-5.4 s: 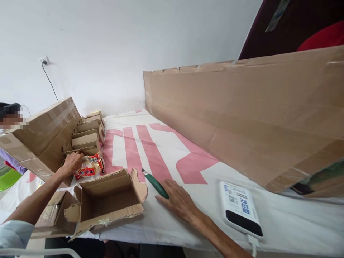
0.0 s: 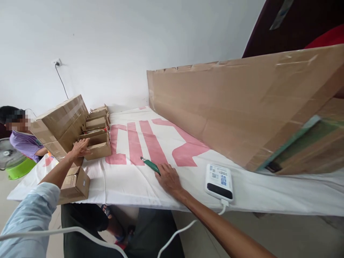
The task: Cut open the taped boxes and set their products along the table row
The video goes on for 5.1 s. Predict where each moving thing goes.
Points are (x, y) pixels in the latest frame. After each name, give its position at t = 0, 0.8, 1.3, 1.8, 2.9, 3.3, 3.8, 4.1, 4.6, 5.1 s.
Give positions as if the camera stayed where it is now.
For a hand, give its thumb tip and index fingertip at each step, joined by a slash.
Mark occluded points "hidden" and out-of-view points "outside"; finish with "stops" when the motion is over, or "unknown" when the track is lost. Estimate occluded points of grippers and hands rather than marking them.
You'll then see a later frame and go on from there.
small cardboard box with yellowish tape: (73, 185) (90, 184) (100, 184) (98, 185) (108, 187) (109, 188) (108, 188) (107, 188) (109, 187) (110, 186)
green utility knife: (151, 166) (151, 166) (152, 170) (149, 167) (126, 165) (100, 173) (92, 179) (90, 178) (92, 174) (120, 172)
right hand: (157, 172)/(155, 168) (157, 171)/(155, 168) (157, 174)/(157, 172) (153, 172)/(155, 171) (133, 170)/(135, 170) (108, 173)/(111, 175) (102, 176)/(104, 179) (102, 176)/(103, 178) (102, 169)/(107, 172) unknown

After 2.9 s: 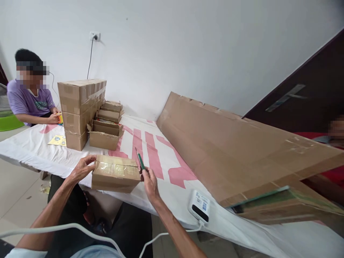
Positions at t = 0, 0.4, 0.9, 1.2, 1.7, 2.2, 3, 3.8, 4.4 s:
small cardboard box with yellowish tape: (116, 173) (117, 175) (116, 175) (116, 175) (116, 174) (116, 173) (117, 170) (116, 168) (115, 166)
green utility knife: (141, 161) (126, 159) (118, 161) (117, 160) (120, 157) (135, 165) (152, 174) (156, 169) (164, 173)
left hand: (100, 165)/(101, 161) (99, 169)/(102, 163) (100, 170)/(103, 163) (101, 169)/(104, 163) (101, 167)/(103, 162) (100, 166)/(101, 160) (102, 164)/(103, 151) (104, 171)/(105, 150) (108, 164)/(106, 151)
right hand: (143, 167)/(141, 168) (127, 162)/(126, 165) (122, 162)/(120, 165) (121, 162)/(119, 164) (122, 156)/(125, 160) unknown

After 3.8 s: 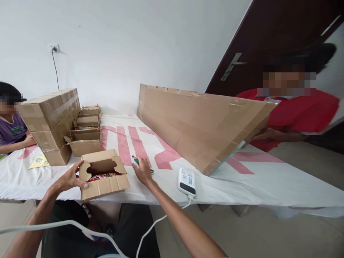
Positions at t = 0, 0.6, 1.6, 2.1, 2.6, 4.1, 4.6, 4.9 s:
left hand: (88, 184)/(88, 160) (93, 174)/(89, 162) unknown
right hand: (134, 163)/(135, 159) (117, 168)/(114, 157) (127, 164)/(128, 156) (126, 163)/(128, 154) (125, 163)/(127, 154) (115, 181)/(114, 183) (113, 179)/(113, 180) (117, 181)/(116, 181)

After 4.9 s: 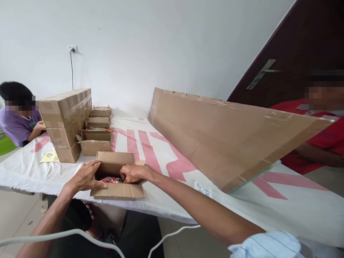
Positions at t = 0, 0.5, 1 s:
left hand: (107, 185)/(103, 167) (103, 179)/(104, 172) (102, 172)/(102, 175)
right hand: (126, 184)/(125, 185) (123, 175)/(123, 179) (118, 182)/(119, 177)

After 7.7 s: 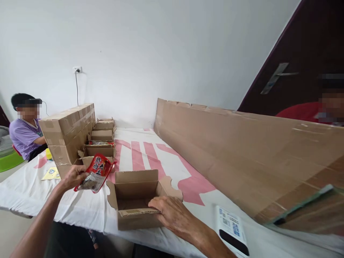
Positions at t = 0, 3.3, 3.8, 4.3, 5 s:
small cardboard box with yellowish tape: (140, 201) hidden hidden (128, 192) (129, 193)
red snack packet with clear window: (96, 173) (102, 163) stops
left hand: (89, 174)/(86, 179) (101, 167)/(102, 156) (113, 196)/(113, 184) (109, 213)/(110, 199) (110, 212)/(110, 197)

